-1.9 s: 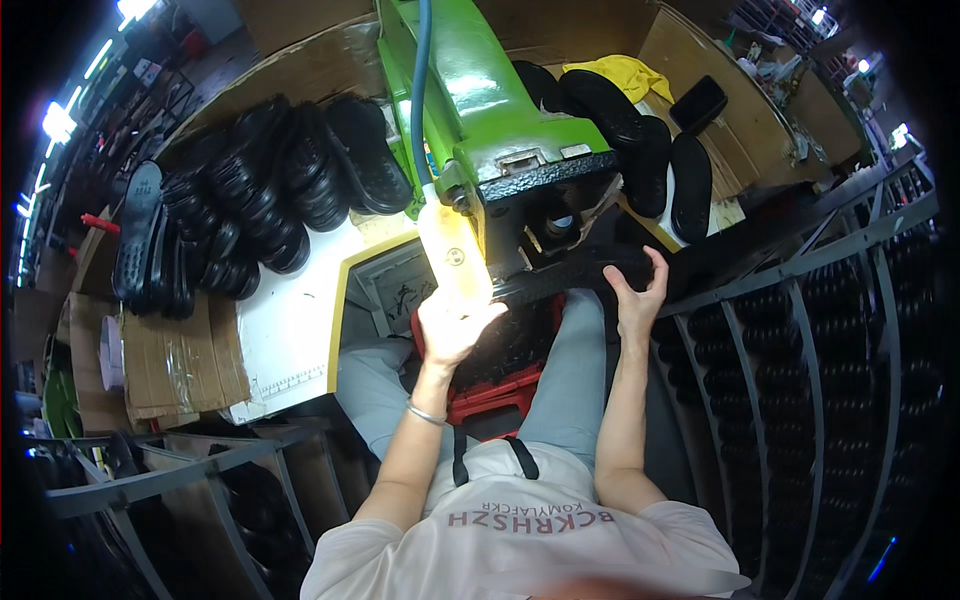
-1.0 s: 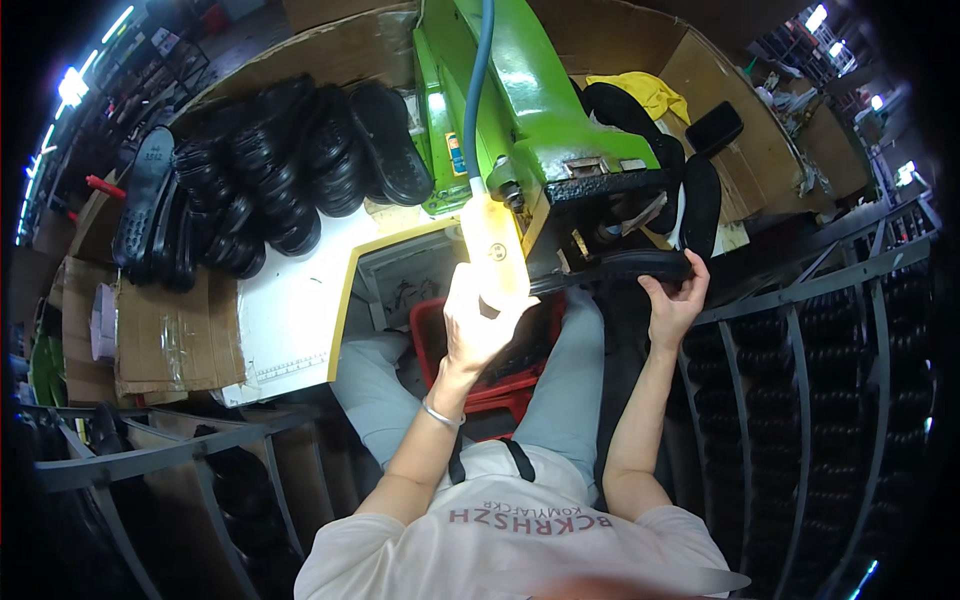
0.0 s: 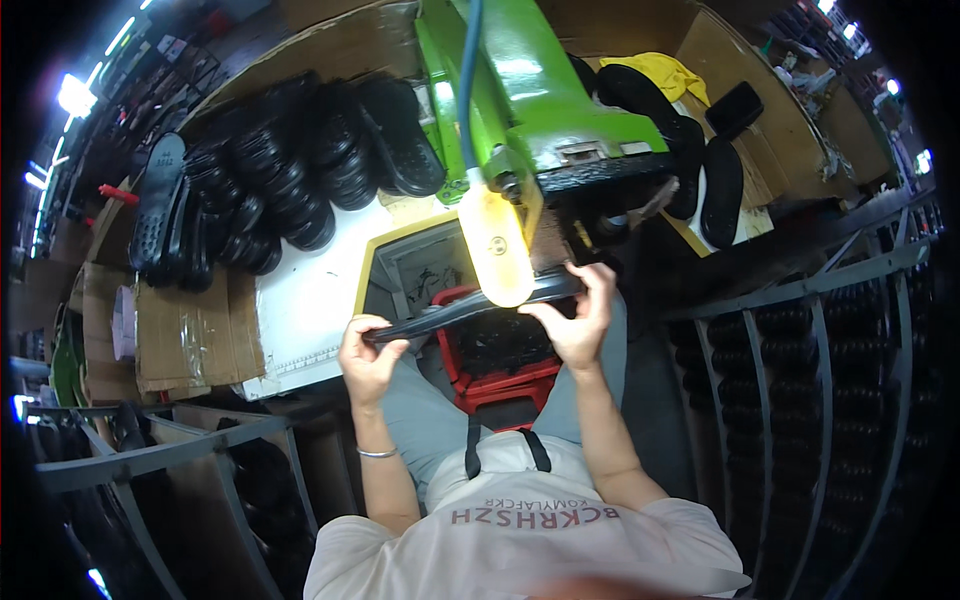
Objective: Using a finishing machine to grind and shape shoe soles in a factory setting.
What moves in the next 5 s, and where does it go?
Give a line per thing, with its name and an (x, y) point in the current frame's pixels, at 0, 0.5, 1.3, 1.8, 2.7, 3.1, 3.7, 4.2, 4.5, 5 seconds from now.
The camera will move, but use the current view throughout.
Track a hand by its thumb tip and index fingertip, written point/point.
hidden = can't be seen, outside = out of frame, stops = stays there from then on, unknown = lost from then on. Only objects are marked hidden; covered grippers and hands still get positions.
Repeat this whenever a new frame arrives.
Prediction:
black rubber shoe sole: (473, 304) (585, 267) (499, 295) (546, 300) (493, 301) (516, 291) (536, 287) (553, 285) (586, 302) (719, 186)
left hand: (412, 339)/(388, 325) (529, 292)/(504, 277) (446, 326)/(440, 317) (503, 296)/(497, 296) (455, 326)/(434, 314) (504, 305)/(486, 292) (541, 302)/(516, 279) (477, 322)/(450, 295) (513, 352)/(499, 337) (463, 458)/(436, 463)
right hand: (528, 305)/(575, 265) (643, 267)/(688, 237) (541, 305)/(591, 267) (562, 312)/(613, 278) (545, 294)/(589, 247) (525, 295)/(556, 264) (571, 284)/(584, 268) (583, 286)/(617, 266) (588, 304)/(621, 261) (726, 206)/(734, 186)

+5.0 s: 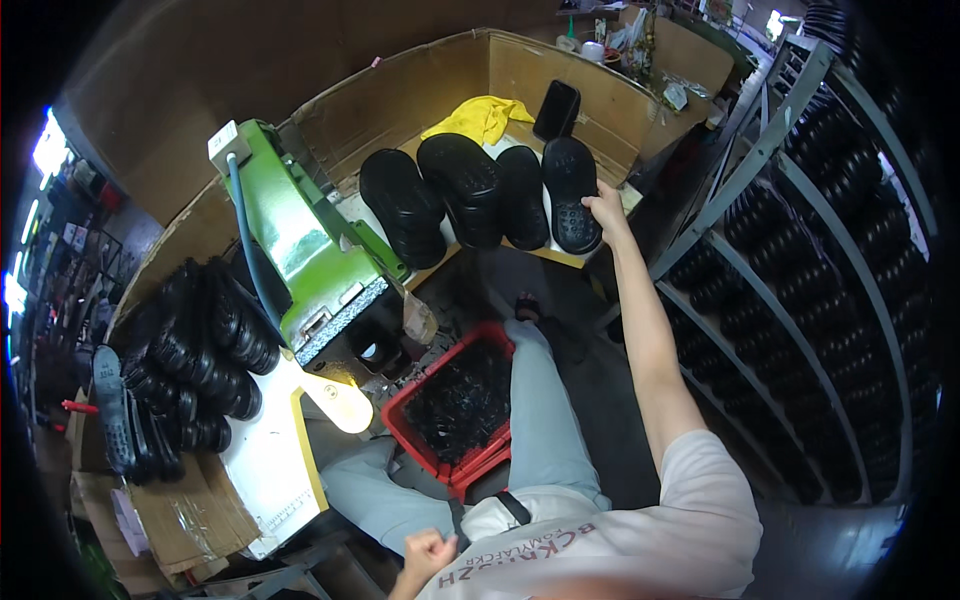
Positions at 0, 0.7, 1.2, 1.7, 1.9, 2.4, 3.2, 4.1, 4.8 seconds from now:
black rubber shoe sole: (240, 307) (240, 307) (240, 307) (323, 448) (398, 402) (397, 380) (357, 416) (440, 374) (439, 376)
left hand: (459, 535)/(437, 548) (476, 547)/(457, 561) (321, 342)/(318, 325) (366, 487)/(336, 479) (410, 451)/(382, 435) (410, 418)/(378, 408) (378, 447)/(358, 437) (448, 384)/(428, 373) (446, 382)/(425, 371)
right hand: (595, 203)/(596, 180) (431, 394)/(423, 402) (484, 428)/(472, 399) (454, 399)/(460, 346) (489, 349)/(514, 296) (490, 326)/(523, 269) (423, 386)/(446, 337) (495, 351)/(500, 334) (504, 347)/(516, 328)

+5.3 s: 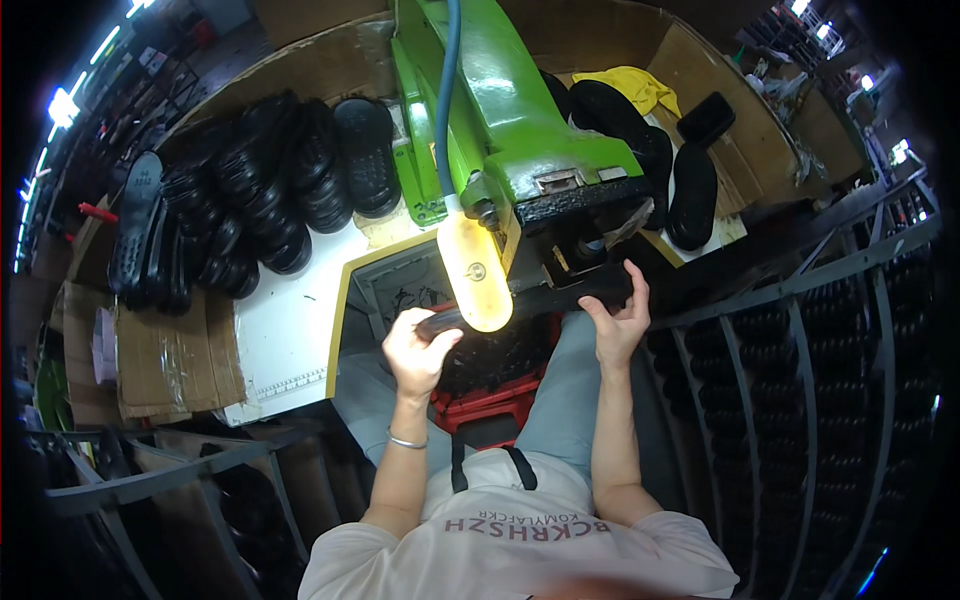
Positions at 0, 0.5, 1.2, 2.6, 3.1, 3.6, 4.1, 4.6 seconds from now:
black rubber shoe sole: (528, 301) (448, 324) (500, 306) (576, 284) (452, 321) (536, 303) (499, 326) (555, 330)
left hand: (458, 331)/(438, 316) (392, 357)/(378, 346) (496, 318)/(484, 304) (527, 323)/(504, 289) (379, 365)/(377, 335) (530, 323)/(511, 297) (465, 365)/(443, 328) (484, 366)/(464, 349)
right hand: (583, 297)/(624, 264) (500, 322)/(533, 284) (517, 310)/(528, 281) (621, 283)/(653, 265) (509, 314)/(545, 273) (580, 299)/(585, 281) (534, 341)/(554, 293) (640, 339)/(638, 305)

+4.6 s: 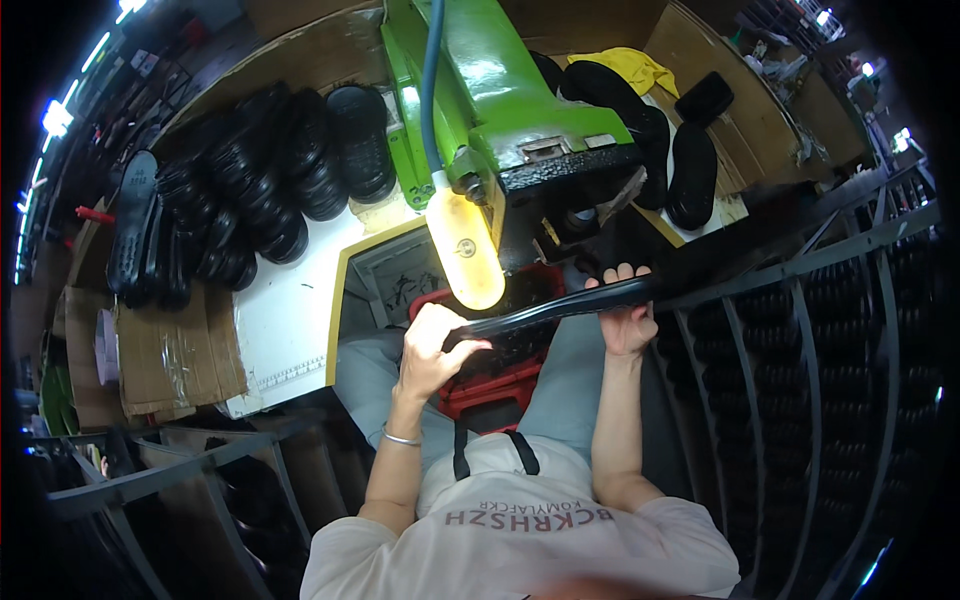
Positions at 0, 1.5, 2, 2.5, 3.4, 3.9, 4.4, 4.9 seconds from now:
black rubber shoe sole: (558, 307) (661, 149) stops
black rubber shoe sole: (362, 142) (367, 151) (330, 172) (449, 349) (478, 291) (476, 298) (503, 287) (565, 267)
left hand: (486, 345)/(466, 328) (392, 204)/(380, 200) (356, 181)/(355, 187) (355, 375)/(370, 383) (433, 325)/(401, 312) (446, 327)/(430, 310) (507, 303)/(493, 285) (510, 296)/(491, 274)
right hand: (645, 315)/(642, 281) (657, 211)/(672, 188) (615, 267)/(626, 251) (537, 313)/(540, 266) (544, 279)/(584, 233) (498, 293)/(534, 263) (524, 299)/(529, 275) (606, 264)/(635, 242)

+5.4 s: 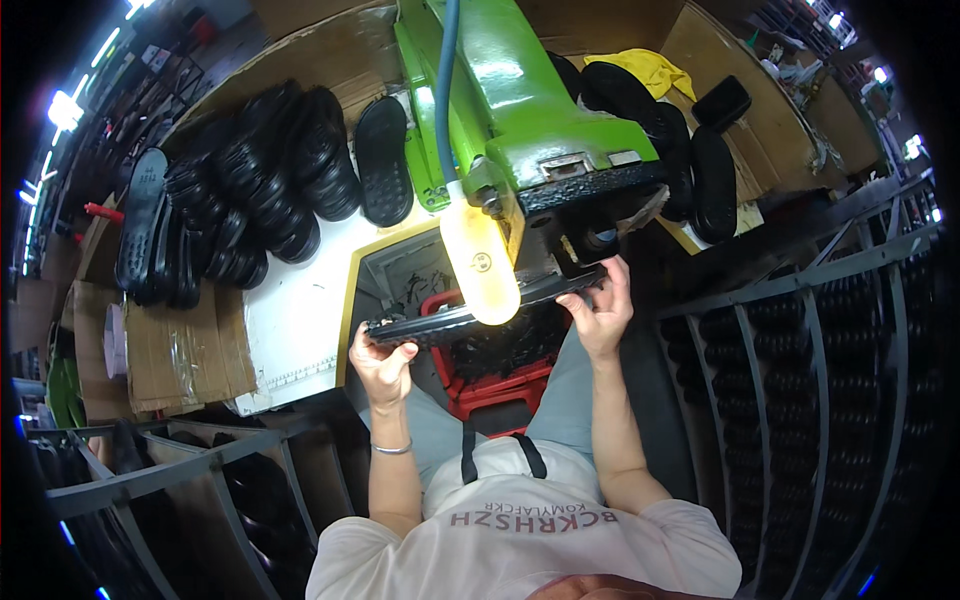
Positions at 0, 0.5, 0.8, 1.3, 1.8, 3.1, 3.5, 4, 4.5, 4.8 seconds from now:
black rubber shoe sole: (483, 310) (590, 269) (539, 283) (454, 318) (513, 295) (521, 341) (538, 348) (767, 188) (715, 182) (717, 182)
black rubber shoe sole: (382, 160) (382, 160) (382, 160) (382, 160) (382, 160) (382, 160) (382, 160) (382, 160) (376, 173) (389, 309)
left hand: (415, 343)/(389, 327) (529, 300)/(501, 288) (482, 313)/(453, 300) (394, 353)/(370, 348) (509, 312)/(488, 286) (519, 363)/(503, 336) (488, 313)/(498, 323) (390, 241)/(380, 221) (381, 236)/(370, 220) (361, 365)/(362, 355)
right hand: (558, 296)/(599, 251) (647, 265)/(689, 243) (609, 273)/(652, 244) (514, 313)/(552, 274) (517, 304)/(541, 266) (524, 367)/(531, 306) (558, 365)/(567, 326) (776, 259)/(792, 258) (728, 237)/(722, 215) (597, 295)/(601, 256)

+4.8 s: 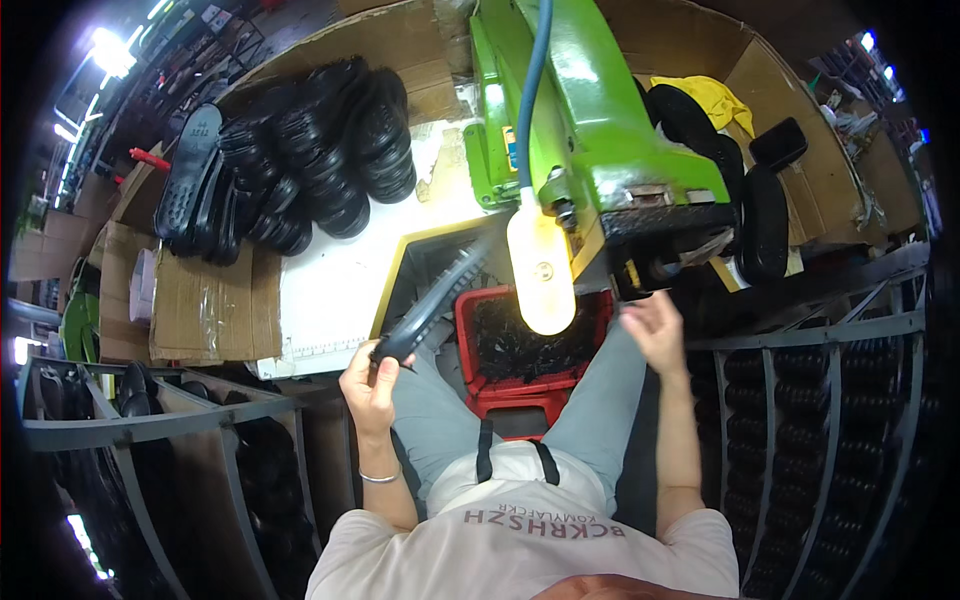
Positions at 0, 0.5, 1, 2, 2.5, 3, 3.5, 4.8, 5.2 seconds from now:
black rubber shoe sole: (435, 300) (586, 299) (518, 312) (560, 300) (598, 305) (574, 303) (601, 298) (556, 306) (570, 304)
left hand: (395, 350)/(397, 340) (528, 344)/(507, 303) (449, 332)/(429, 307) (565, 317)/(556, 296) (560, 314)/(542, 294) (501, 329)/(478, 308) (555, 317)/(521, 294) (546, 317)/(530, 290) (568, 320)/(548, 293)
right hand: (635, 318)/(645, 280) (655, 292)/(698, 260) (581, 305)/(640, 266) (576, 313)/(594, 289) (633, 318)/(654, 304) (631, 310)/(668, 280) (663, 303)/(704, 278) (557, 312)/(588, 283) (605, 312)/(613, 296)

